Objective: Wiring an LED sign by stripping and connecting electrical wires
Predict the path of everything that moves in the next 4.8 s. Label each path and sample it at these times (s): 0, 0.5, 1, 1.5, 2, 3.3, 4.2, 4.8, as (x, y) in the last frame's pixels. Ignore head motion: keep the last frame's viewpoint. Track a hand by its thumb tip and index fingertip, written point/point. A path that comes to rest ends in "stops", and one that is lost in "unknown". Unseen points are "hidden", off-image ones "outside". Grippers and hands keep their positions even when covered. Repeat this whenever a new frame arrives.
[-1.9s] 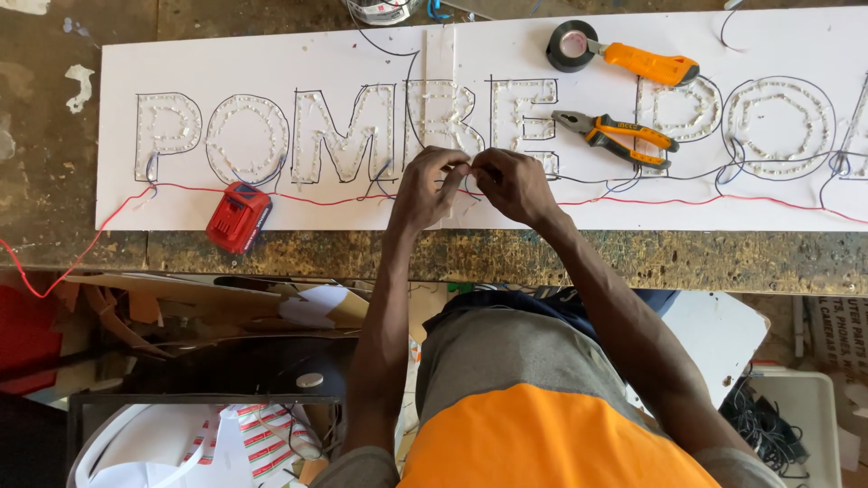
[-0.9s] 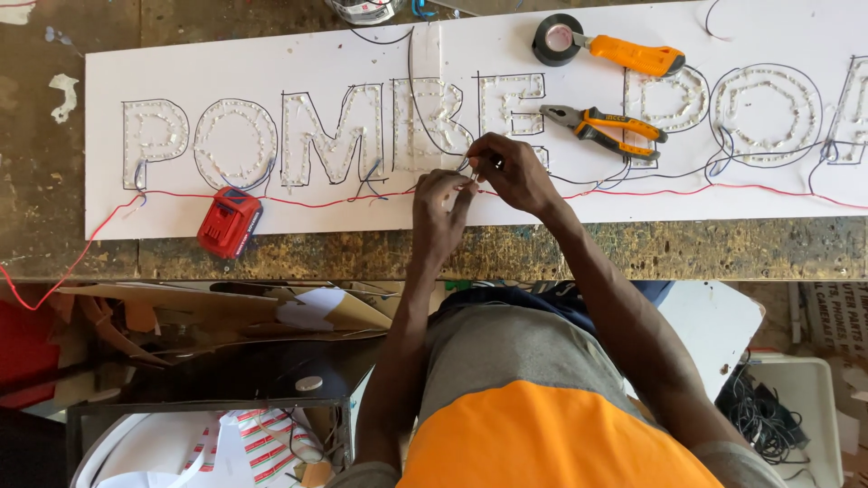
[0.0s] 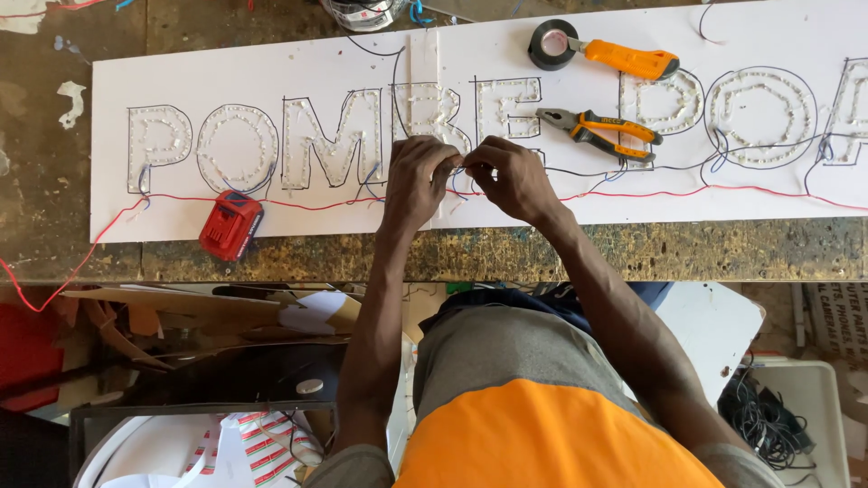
long black wire: (457, 165) (456, 164) (458, 156) (467, 150) (467, 155) (459, 169) (453, 177) (466, 169)
left hand: (461, 160)/(460, 161) (461, 157)/(456, 161) (460, 150)/(466, 158) (445, 162)/(444, 150) (469, 161)/(472, 161) (459, 181)/(465, 174) (452, 175)/(458, 172) (463, 176)/(470, 169)
right hand: (475, 166)/(469, 170) (472, 168)/(465, 169) (469, 162)/(461, 169) (477, 150)/(475, 153) (473, 158)/(473, 156) (471, 170)/(466, 177) (467, 184)/(457, 187) (474, 168)/(472, 179)

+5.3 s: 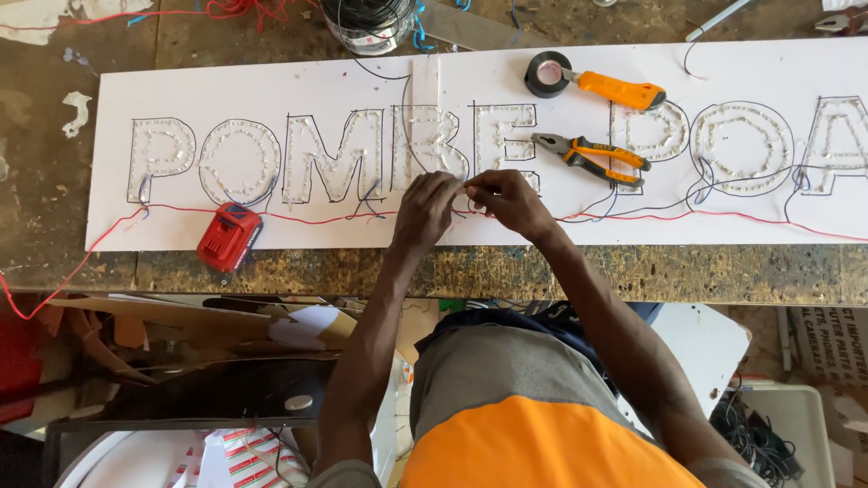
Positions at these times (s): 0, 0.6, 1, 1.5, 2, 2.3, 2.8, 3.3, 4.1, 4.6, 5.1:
left hand: (454, 188)/(462, 189) (460, 196)/(460, 178) (457, 197)/(458, 195) (459, 201)/(464, 197) (456, 198)/(459, 198) (446, 206)/(450, 202) (454, 198)/(459, 197) (457, 190)/(459, 192) (455, 197)/(462, 196) (453, 207)/(455, 207) (454, 196)/(458, 199)

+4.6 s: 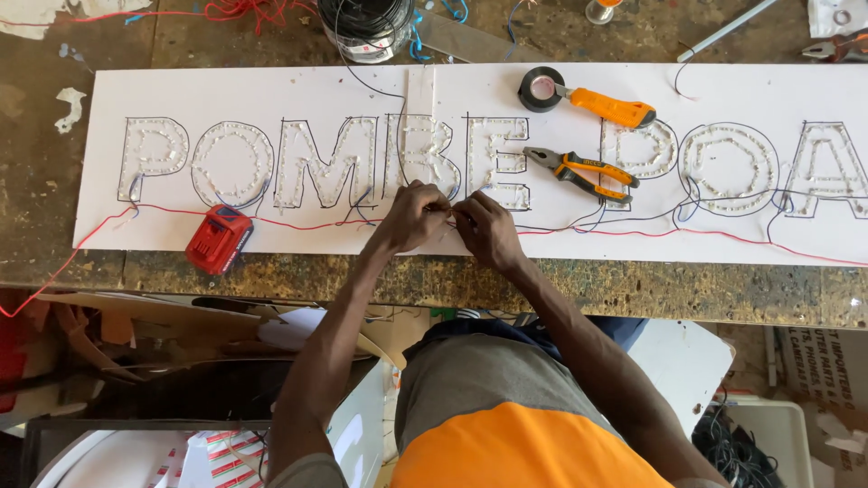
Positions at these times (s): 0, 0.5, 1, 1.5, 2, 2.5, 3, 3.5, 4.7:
left hand: (446, 217)/(447, 217) (446, 207)/(450, 209) (451, 205)/(452, 201) (451, 202)/(457, 207) (453, 202)/(458, 203) (450, 207)/(454, 207) (451, 201)/(457, 202) (442, 202)/(443, 204) (448, 205)/(455, 198)

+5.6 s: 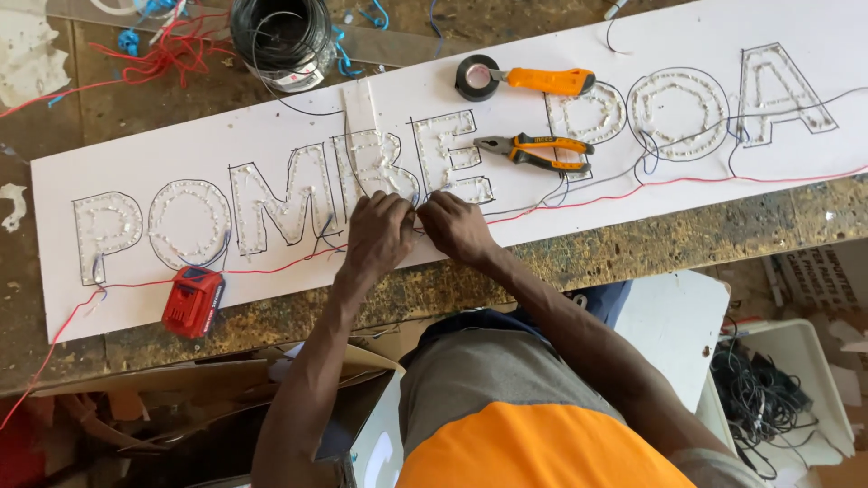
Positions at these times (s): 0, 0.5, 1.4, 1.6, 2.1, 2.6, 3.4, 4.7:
orange and black pliers: (532, 149) (532, 149) (528, 149) (528, 149) (501, 144) (428, 206) (379, 219) (405, 232)
long black wire: (414, 209) (413, 215) (362, 195) (352, 188) (322, 172) (284, 228) (281, 222) (286, 191)
left hand: (412, 215)/(410, 216) (403, 221)/(404, 229) (402, 213)/(404, 215) (353, 195)/(353, 185) (280, 114)/(315, 103) (275, 227)/(280, 220) (276, 224)/(283, 220) (262, 156)/(287, 153)
right hand: (419, 214)/(423, 217) (425, 217)/(423, 221) (532, 179)/(528, 136) (530, 171)/(531, 135) (502, 170)/(486, 148) (413, 227)/(413, 205) (386, 242)/(377, 202) (391, 244)/(403, 217)

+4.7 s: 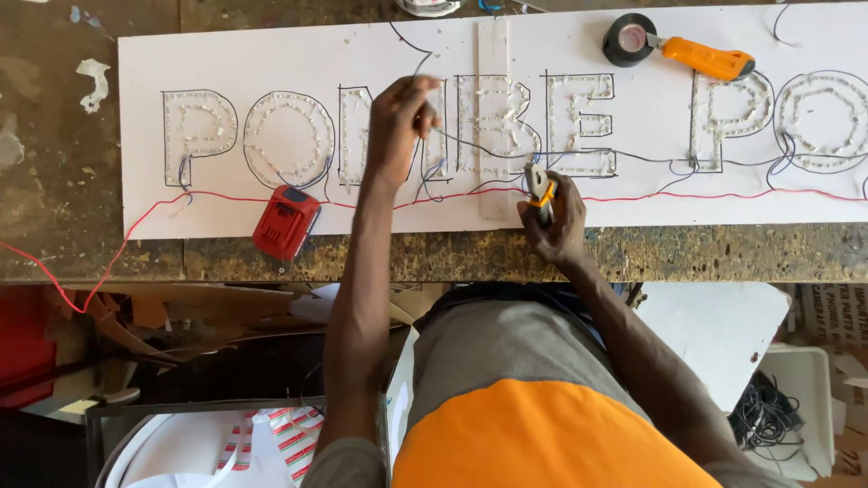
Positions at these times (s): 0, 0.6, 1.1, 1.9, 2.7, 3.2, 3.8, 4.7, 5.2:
orange and black pliers: (541, 195) (469, 237) (424, 231) (433, 219) (441, 217) (473, 230) (574, 197) stops
long black wire: (434, 127) (404, 165) (399, 169) (412, 180) (424, 177) (418, 145) (421, 169) (395, 167) (392, 156)
left hand: (426, 85)/(441, 86) (391, 147)/(400, 136) (391, 155)/(400, 149) (395, 168)/(412, 165) (419, 179)/(435, 164) (405, 151)/(417, 145) (412, 175)/(419, 171) (395, 182)/(392, 145) (399, 172)/(389, 138)
right hand: (524, 205)/(541, 179) (462, 268)/(450, 218) (416, 261)/(405, 226) (411, 228)/(410, 202) (418, 225)/(422, 210) (470, 260)/(453, 219) (446, 208)/(440, 184) (404, 161)/(402, 167) (401, 157)/(393, 156)

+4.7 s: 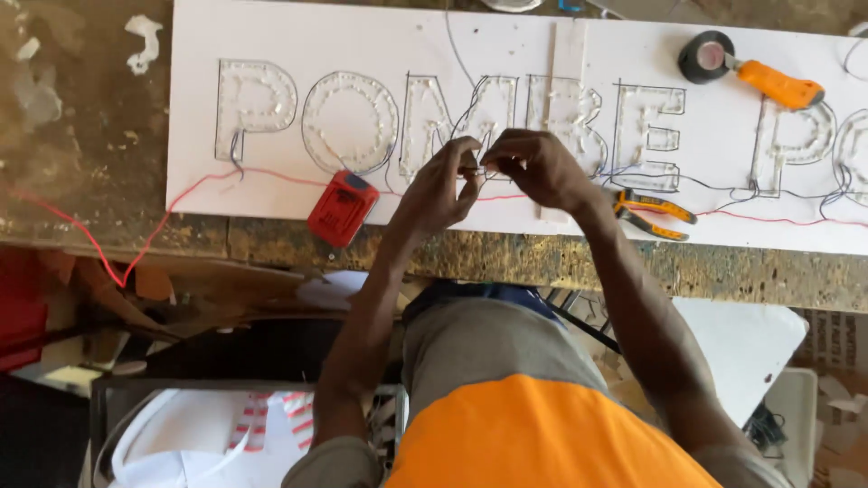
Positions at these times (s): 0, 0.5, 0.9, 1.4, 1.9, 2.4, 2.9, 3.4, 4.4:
long black wire: (480, 168) (476, 156) stops
left hand: (476, 183)/(481, 145) (479, 173)/(477, 138) (479, 165)/(479, 151) (477, 167)/(484, 161) (476, 163)/(480, 156) (480, 160)/(484, 156) (474, 158)/(477, 159) (475, 167)/(482, 165) (471, 165)/(480, 168)
right hand: (491, 163)/(489, 169) (484, 157)/(478, 156) (483, 151)/(483, 150) (487, 157)/(487, 158) (483, 155)/(484, 153) (487, 152)/(489, 152) (494, 161)/(482, 162) (487, 164)/(492, 168) (481, 150)/(488, 169)

